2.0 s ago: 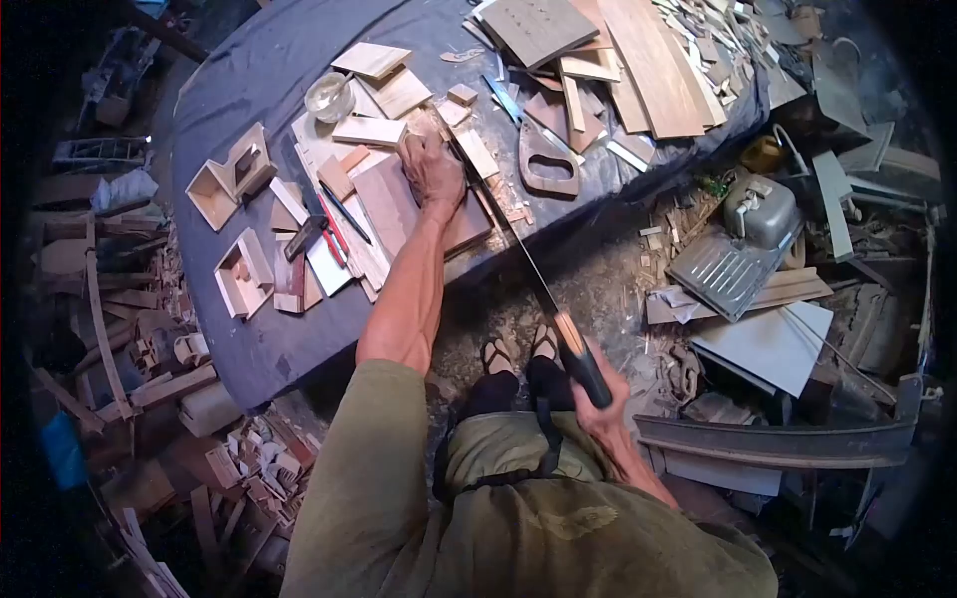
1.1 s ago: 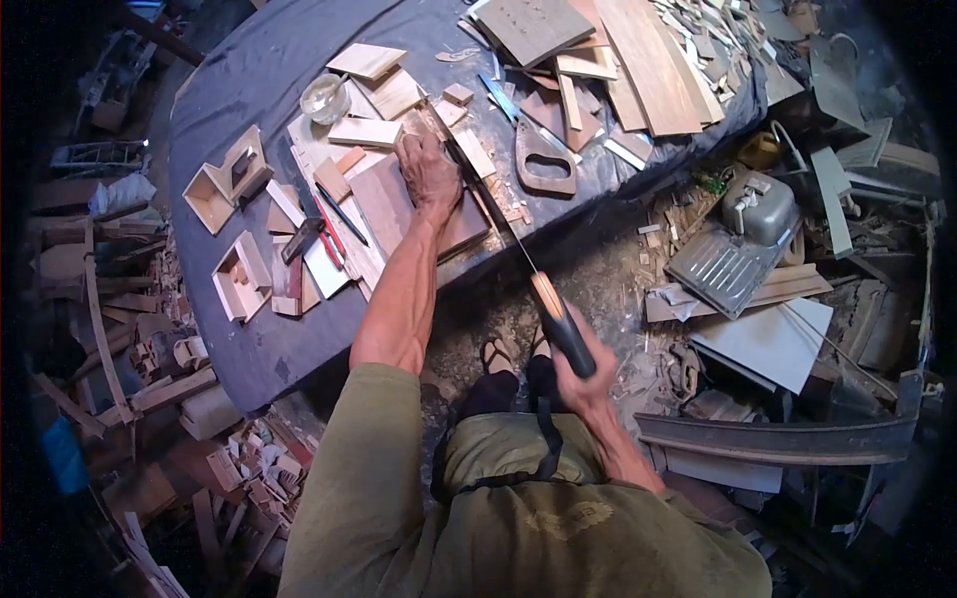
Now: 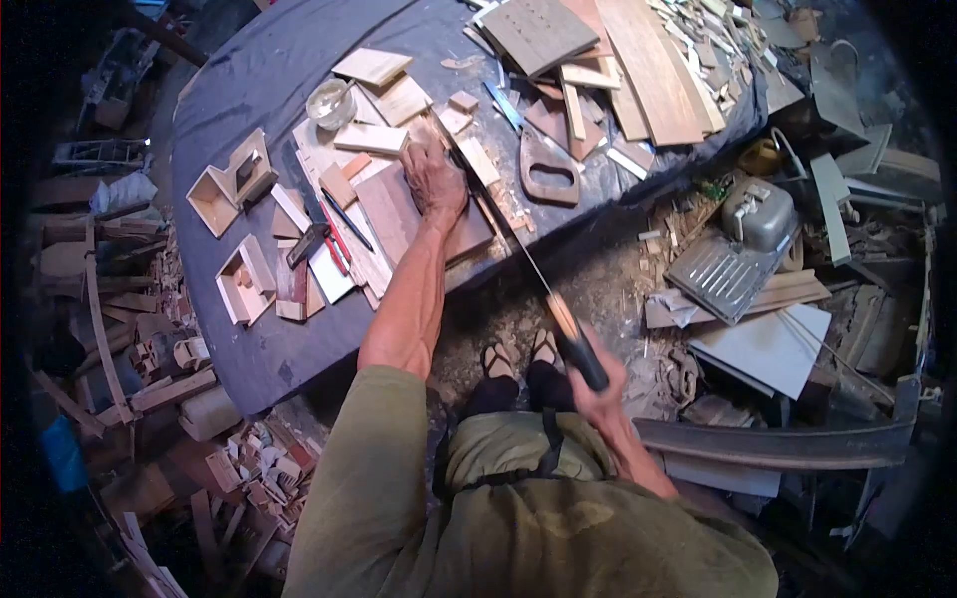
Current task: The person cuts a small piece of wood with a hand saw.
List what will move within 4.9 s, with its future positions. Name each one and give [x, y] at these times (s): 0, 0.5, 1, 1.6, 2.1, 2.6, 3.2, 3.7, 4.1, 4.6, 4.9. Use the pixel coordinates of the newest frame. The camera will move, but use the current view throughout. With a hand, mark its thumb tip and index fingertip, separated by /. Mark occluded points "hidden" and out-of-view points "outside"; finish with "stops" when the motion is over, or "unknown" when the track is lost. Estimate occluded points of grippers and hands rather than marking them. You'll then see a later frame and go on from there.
hand saw with black and orange handle: [538, 275] [548, 298] [557, 310] [529, 250] [533, 259] [526, 273] [526, 273] [529, 271] [550, 312] [543, 292] [531, 269]
right hand: [576, 371]/[583, 327] [584, 386]/[590, 346] [592, 399]/[600, 361] [568, 358]/[573, 312] [569, 357]/[575, 313] [558, 365]/[569, 319] [558, 367]/[569, 323] [562, 365]/[573, 319] [582, 403]/[595, 360] [579, 382]/[586, 339] [567, 370]/[570, 323]

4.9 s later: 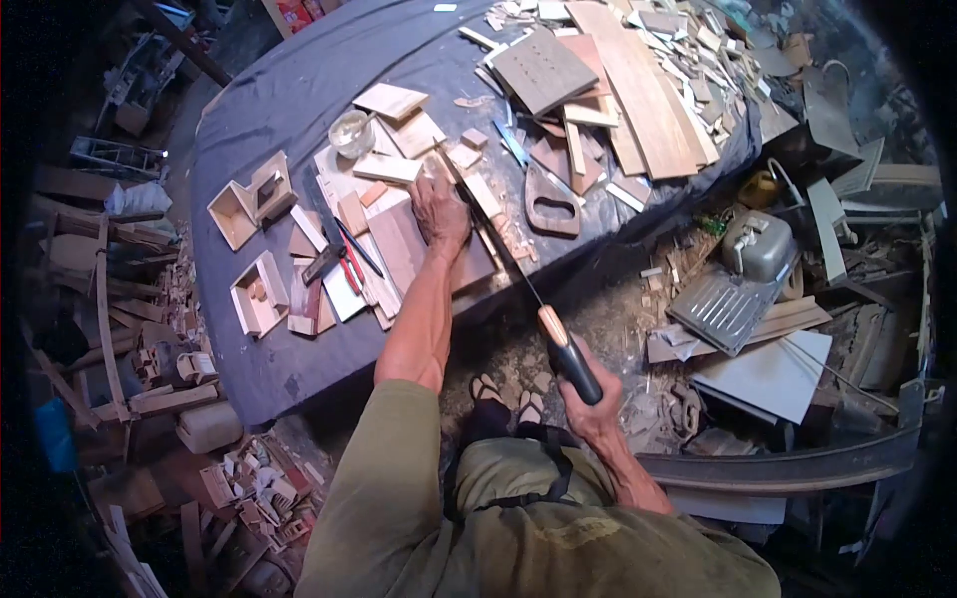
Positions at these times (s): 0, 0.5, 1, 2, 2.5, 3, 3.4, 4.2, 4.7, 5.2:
hand saw with black and orange handle: [532, 290] [526, 285] [553, 333] [551, 331] [556, 341] [558, 335] [564, 340] [559, 334] [534, 289] [542, 301]
right hand: [566, 385]/[569, 340] [555, 369]/[568, 322] [581, 413]/[591, 375] [580, 411]/[588, 375] [587, 422]/[596, 386] [589, 412]/[595, 372] [598, 423]/[604, 385] [594, 421]/[599, 379] [576, 383]/[580, 338] [572, 391]/[581, 350]

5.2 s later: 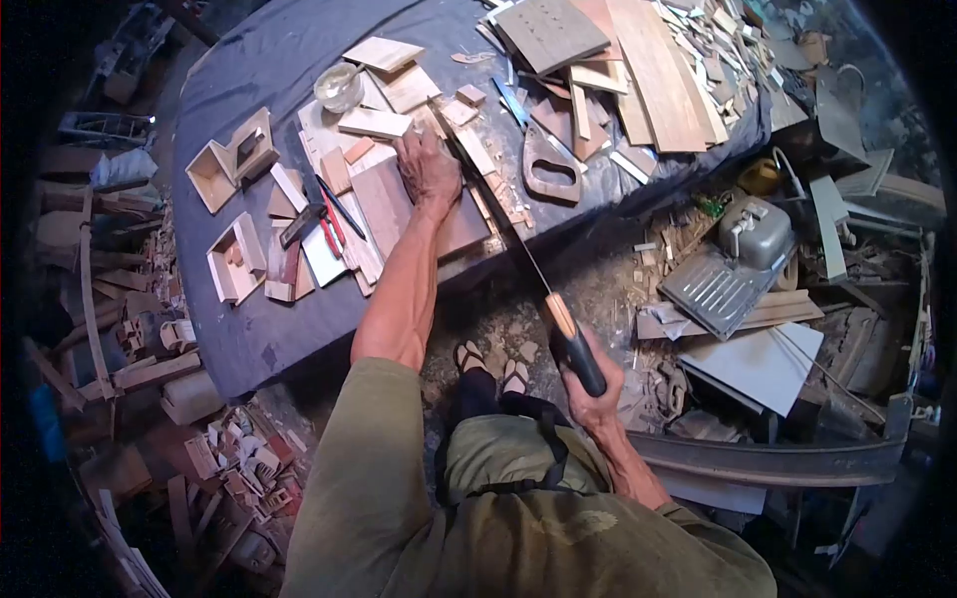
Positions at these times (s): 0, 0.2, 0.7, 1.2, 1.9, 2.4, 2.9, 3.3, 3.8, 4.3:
hand saw with black and orange handle: [538, 272] [546, 293] [550, 307] [550, 307] [537, 271] [534, 259] [545, 303] [549, 297] [552, 304] [573, 292]
left hand: [438, 144]/[434, 135] [440, 141]/[435, 134] [436, 149]/[434, 139] [438, 149]/[435, 140] [436, 150]/[433, 139] [437, 141]/[435, 129] [440, 145]/[438, 142] [451, 176]/[434, 142] [458, 183]/[442, 144] [455, 156]/[446, 147]
right hand: [566, 372]/[578, 328] [577, 387]/[589, 344] [581, 393]/[592, 355] [582, 396]/[591, 357] [571, 366]/[579, 320] [562, 350]/[572, 301] [572, 402]/[589, 354] [577, 399]/[591, 352] [578, 399]/[595, 350] [599, 410]/[623, 361]

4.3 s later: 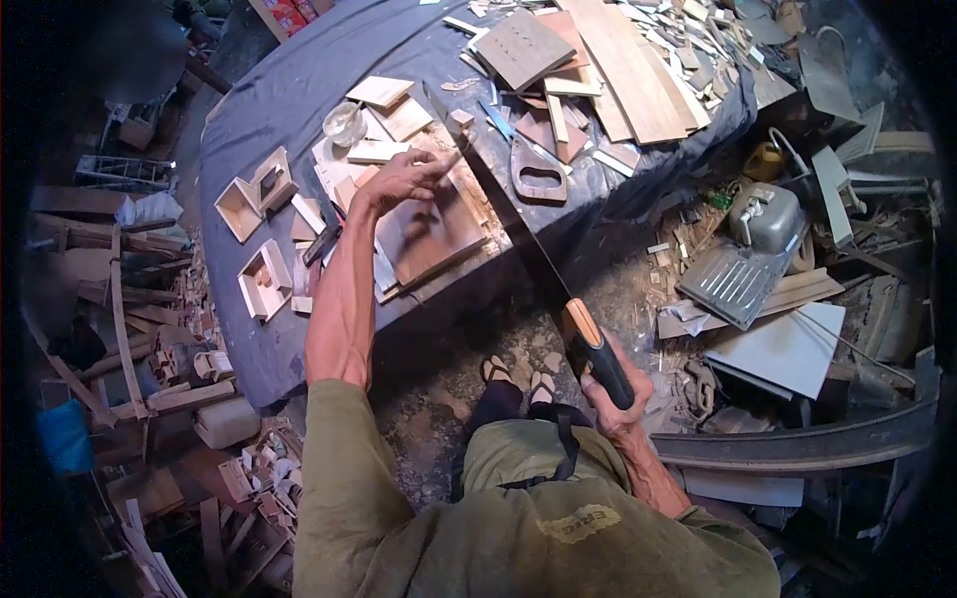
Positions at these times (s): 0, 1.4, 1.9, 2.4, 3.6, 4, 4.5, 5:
hand saw with black and orange handle: [547, 269] [579, 269] [576, 271] [570, 277] [545, 289] stops
small pale wood piece: [440, 164] [444, 174] [447, 181] stops
left hand: [442, 169]/[437, 165] [428, 189]/[435, 166] [431, 184]/[427, 166] [451, 205]/[435, 175] [431, 171]/[413, 163] [428, 169]/[416, 156] [443, 181]/[432, 164] [455, 209]/[438, 172]
right hand: [587, 380]/[603, 329] [604, 381]/[624, 335] [601, 383]/[620, 336] [595, 382]/[612, 333] [578, 384]/[592, 336] stops

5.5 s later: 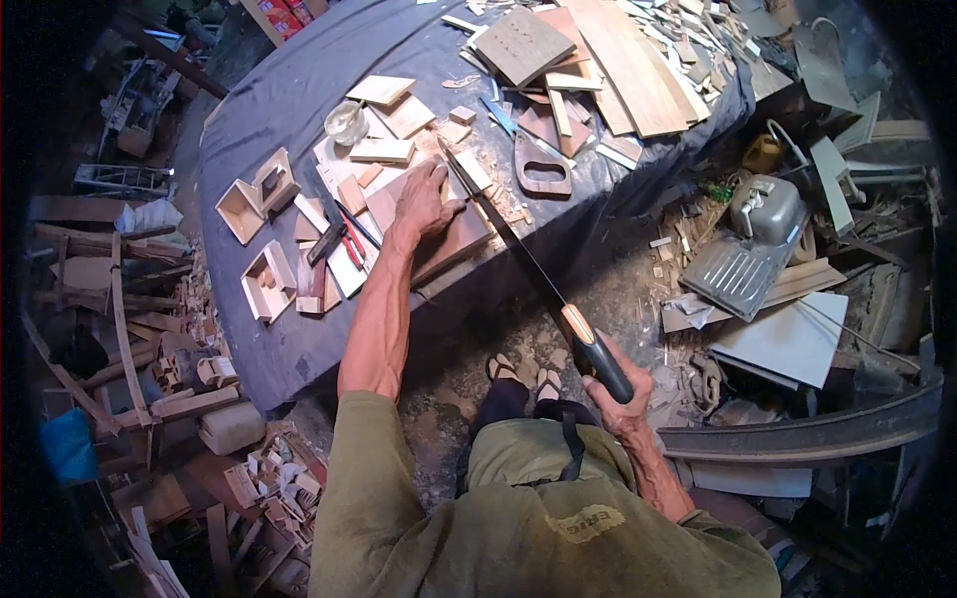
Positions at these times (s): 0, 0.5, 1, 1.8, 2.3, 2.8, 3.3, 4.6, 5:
hand saw with black and orange handle: [550, 284] [552, 290] [552, 292] [549, 291] [538, 276] [525, 255] [523, 248] [540, 275] [537, 273]
left hand: [461, 205]/[444, 168] [459, 204]/[446, 171] [456, 203]/[444, 172] [462, 205]/[446, 178] [461, 202]/[448, 183] [461, 203]/[447, 179] [457, 205]/[448, 180] [462, 204]/[450, 183] [455, 211]/[448, 188]
right hand: [588, 380]/[601, 329] [592, 385]/[603, 335] [593, 392]/[602, 341] [591, 387]/[601, 336] [583, 373]/[590, 323] [571, 347]/[573, 296] [572, 344]/[574, 292] [584, 362]/[588, 315] [586, 364]/[588, 315]

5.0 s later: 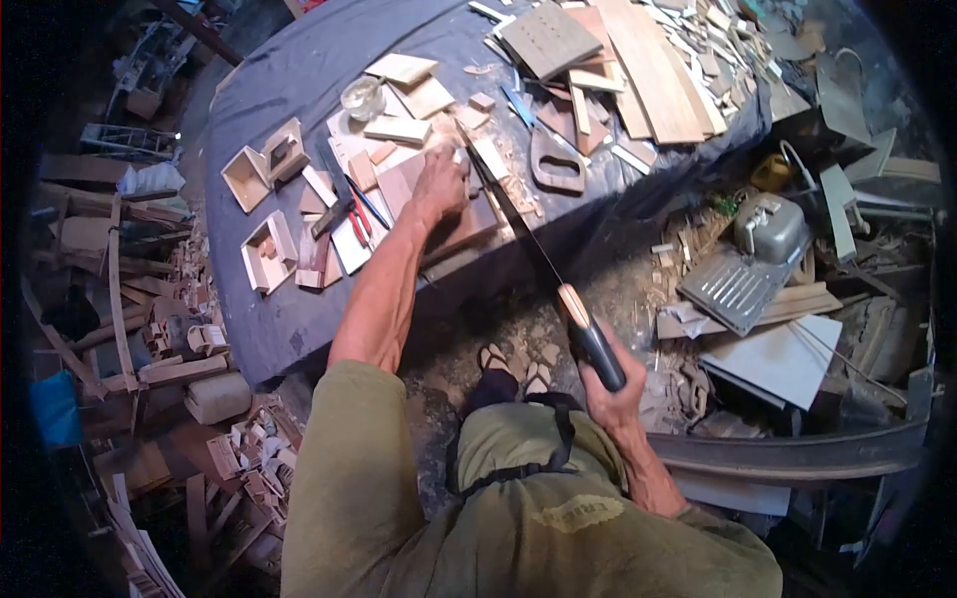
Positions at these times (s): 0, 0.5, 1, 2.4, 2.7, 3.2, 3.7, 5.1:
hand saw with black and orange handle: [549, 266] [541, 255] [551, 286] [567, 274] [568, 271] [564, 273] [566, 276] [542, 254]
left hand: [467, 197]/[461, 173] [475, 195]/[466, 173] [475, 191]/[468, 168] [461, 152]/[453, 148] [459, 153]/[452, 149] [455, 158]/[451, 149] [458, 163]/[451, 148] [458, 152]/[455, 145]
right hand: [588, 361]/[595, 313] [576, 347]/[583, 298] [584, 375]/[594, 334] [600, 370]/[611, 323] [600, 368]/[611, 321] [598, 365]/[612, 317] [600, 372]/[610, 326] [573, 346]/[584, 300]

